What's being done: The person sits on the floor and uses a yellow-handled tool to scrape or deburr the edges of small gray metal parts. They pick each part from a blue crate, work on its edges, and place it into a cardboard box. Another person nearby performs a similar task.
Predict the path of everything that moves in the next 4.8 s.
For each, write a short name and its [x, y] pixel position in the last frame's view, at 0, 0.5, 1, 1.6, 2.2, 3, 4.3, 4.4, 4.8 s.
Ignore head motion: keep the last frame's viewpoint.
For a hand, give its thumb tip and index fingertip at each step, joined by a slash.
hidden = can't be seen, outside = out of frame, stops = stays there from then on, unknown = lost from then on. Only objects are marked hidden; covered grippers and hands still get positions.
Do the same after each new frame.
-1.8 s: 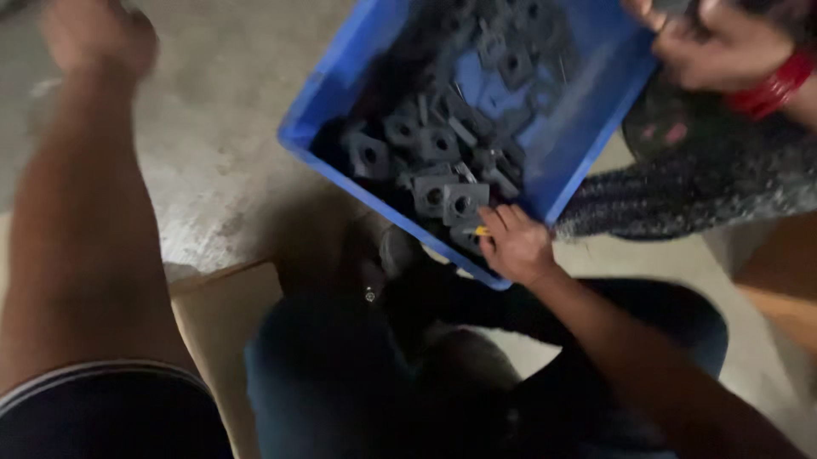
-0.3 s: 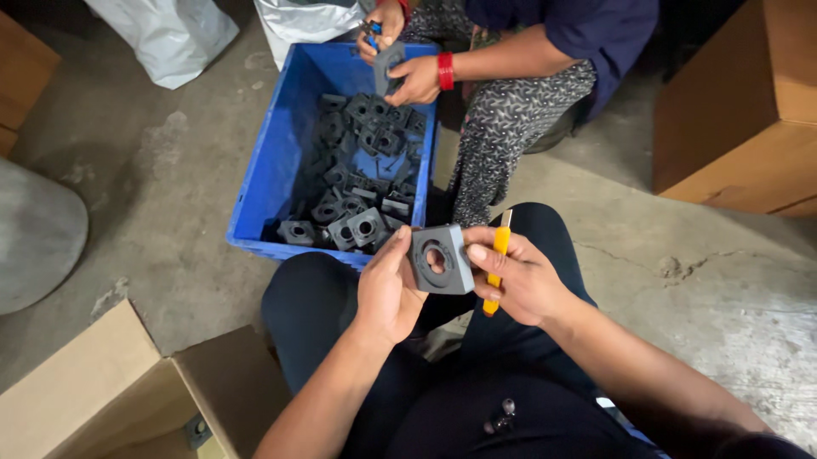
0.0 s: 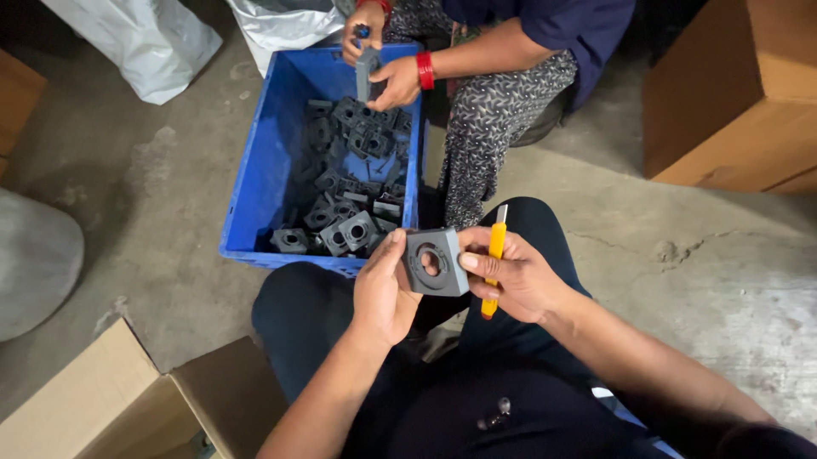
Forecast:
yellow utility knife: [494, 259] [481, 269] [454, 265] [446, 276] [440, 267] [438, 271] [430, 276] [427, 277] [419, 292]
gray square part with round hole: [434, 263] [420, 271] [414, 279] [416, 280] [410, 282] [401, 289] [392, 294] [393, 294] [389, 287]
left hand: [396, 234]/[416, 238] [384, 244]/[403, 242] [385, 245]/[402, 246] [386, 250]/[401, 252] [384, 253]/[398, 254] [374, 257]/[393, 258] [372, 253]/[390, 261] [373, 254]/[392, 260] [365, 254]/[379, 257]
right hand: [466, 257]/[450, 252] [470, 256]/[440, 250] [442, 290]/[449, 266] [425, 326]/[451, 276] [427, 334]/[446, 270] [422, 280]/[424, 289] [421, 347]/[422, 283] [415, 351]/[424, 280] [405, 331]/[423, 289]

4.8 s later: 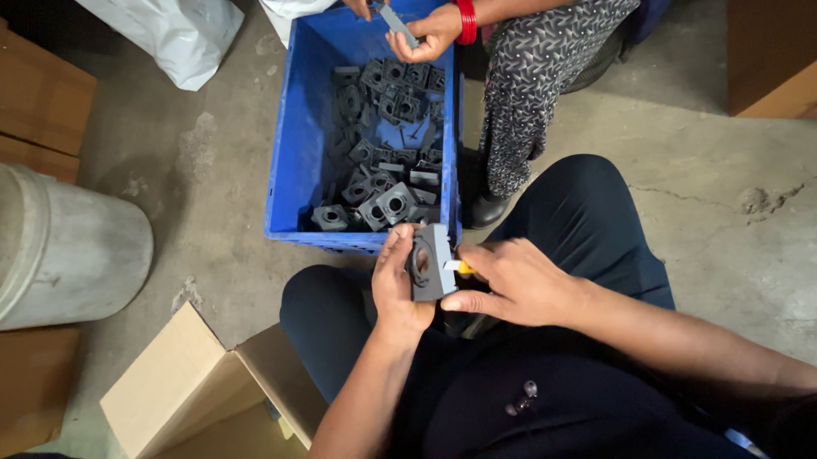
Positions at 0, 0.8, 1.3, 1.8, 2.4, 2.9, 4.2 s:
yellow utility knife: [462, 268] [475, 260] [474, 248] [466, 255] [468, 250] [473, 260] [470, 258]
right hand: [449, 309]/[467, 264] [454, 291]/[456, 273] [462, 311]/[468, 259] [452, 308]/[469, 248] [451, 309]/[466, 245] [450, 299]/[462, 271] [464, 325]/[476, 264]

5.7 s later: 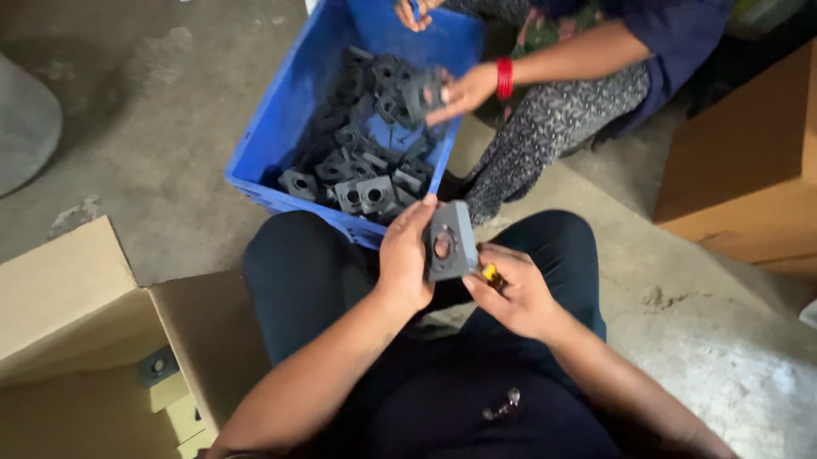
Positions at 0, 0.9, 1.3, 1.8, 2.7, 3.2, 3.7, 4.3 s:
yellow utility knife: [490, 273] [493, 258] [507, 244] [521, 236] [533, 243] [500, 248] [467, 253] [450, 251]
gray square part with round hole: [451, 241] [444, 240] [457, 244] [472, 245] [467, 252] [440, 265] [439, 263] [439, 249]
left hand: [426, 198]/[442, 211] [428, 219]/[435, 207] [435, 226]/[447, 219] [448, 237]/[447, 232] [457, 271]/[461, 243] [412, 217]/[438, 219] [410, 227]/[433, 226] [413, 235]/[425, 218]
right hand: [463, 283]/[471, 276] [467, 274]/[465, 265] [488, 262]/[483, 257] [501, 256]/[493, 250] [509, 258]/[500, 237] [492, 249]/[476, 230] [469, 265]/[473, 262] [455, 262]/[456, 257]

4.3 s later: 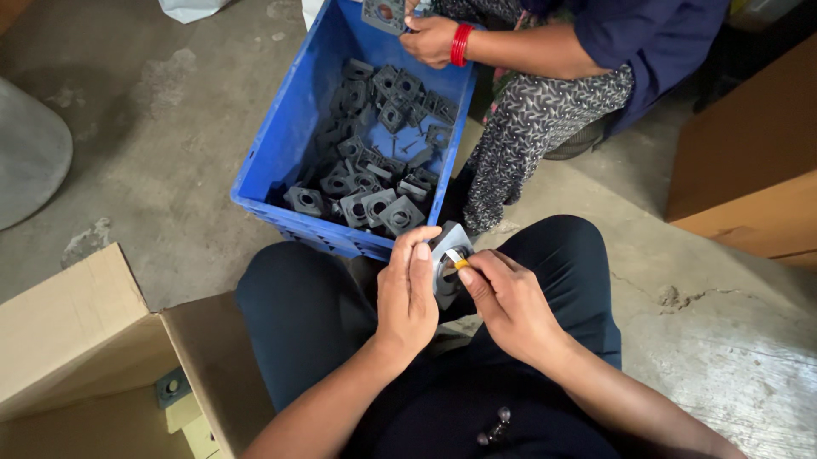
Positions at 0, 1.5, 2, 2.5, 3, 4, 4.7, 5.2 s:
yellow utility knife: [460, 263] hidden [525, 261] [491, 275] [492, 267] [495, 247] [479, 260] [472, 248]
gray square part with round hole: [448, 261] [435, 252] [309, 223] hidden hidden hidden hidden hidden
gray square part with round hole: [402, 217] [402, 217] [402, 217] [402, 217] [418, 226] [453, 247] [420, 260] [415, 260]
left hand: [422, 248]/[433, 230] [460, 253]/[431, 225] [300, 230]/[276, 214] [152, 332]/[142, 320] [400, 151]/[390, 141] [426, 226]/[453, 234] [397, 210]/[411, 230] [398, 212]/[404, 232]
right hand: [465, 273]/[466, 268] [450, 276]/[448, 275] [523, 233]/[515, 239] [480, 256]/[480, 265] [390, 214]/[396, 193] [454, 262]/[470, 239] [465, 249]/[451, 249] [455, 283]/[447, 243]

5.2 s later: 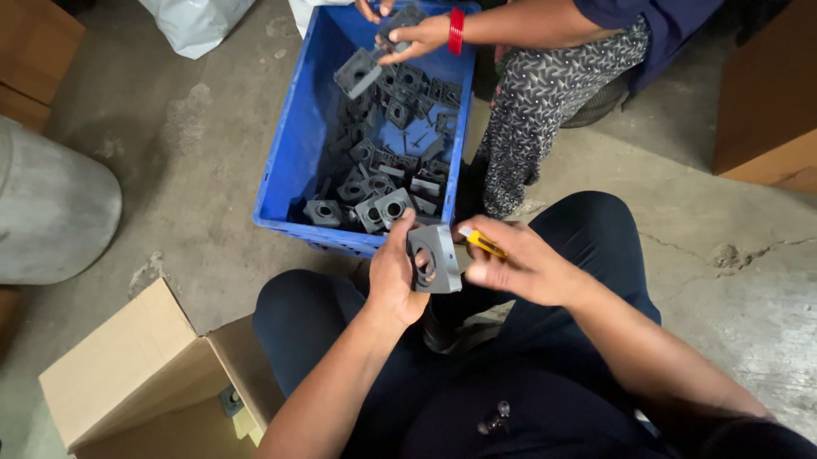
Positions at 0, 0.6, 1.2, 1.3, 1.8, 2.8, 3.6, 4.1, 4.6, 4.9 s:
yellow utility knife: [483, 242] [468, 248] [465, 250] [464, 254] [459, 275] [481, 257] [473, 271] [475, 263] [474, 264] [454, 253]
gray square part with round hole: [433, 259] [434, 266] [431, 264] [430, 263] [424, 255] [447, 261] [431, 267] [437, 258] [438, 257] [411, 254]
left hand: [407, 213]/[417, 233] [417, 219]/[427, 238] [413, 218]/[423, 236] [412, 218]/[421, 237] [405, 215]/[415, 232] [414, 219]/[428, 233] [403, 218]/[416, 235] [404, 214]/[419, 229] [401, 216]/[417, 230] [369, 220]/[391, 226]
right hand: [468, 281]/[458, 240] [458, 317]/[469, 248] [455, 316]/[465, 248] [453, 314]/[464, 251] [445, 301]/[454, 282] [457, 259]/[458, 268] [457, 276]/[447, 271] [456, 258]/[444, 256] [446, 284]/[437, 257] [426, 278]/[437, 264]

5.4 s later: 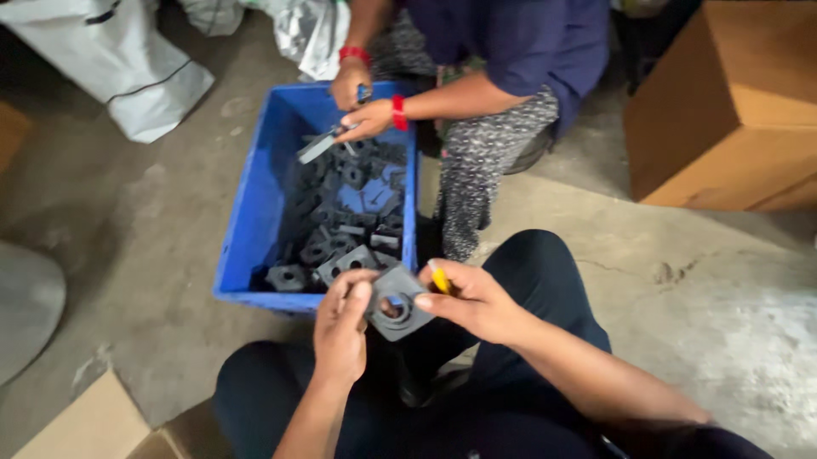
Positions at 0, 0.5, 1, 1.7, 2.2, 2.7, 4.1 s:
yellow utility knife: [440, 279] [459, 292] [446, 305] [429, 298] [421, 295] [414, 312] [439, 281]
gray square part with round hole: [397, 303] [410, 314] [406, 325] [381, 306] [386, 312] [378, 303] [392, 290]
left hand: [363, 285]/[375, 277] [392, 283]/[403, 298] [382, 294]/[390, 308] [349, 271]/[371, 284] [357, 275]/[375, 293] [346, 272]/[364, 283] [328, 277]/[345, 259]
right hand: [420, 302]/[422, 300] [444, 291]/[432, 292] [434, 291]/[422, 304] [419, 351]/[418, 297] [410, 366]/[419, 287] [401, 356]/[414, 308] [419, 299]/[419, 293]

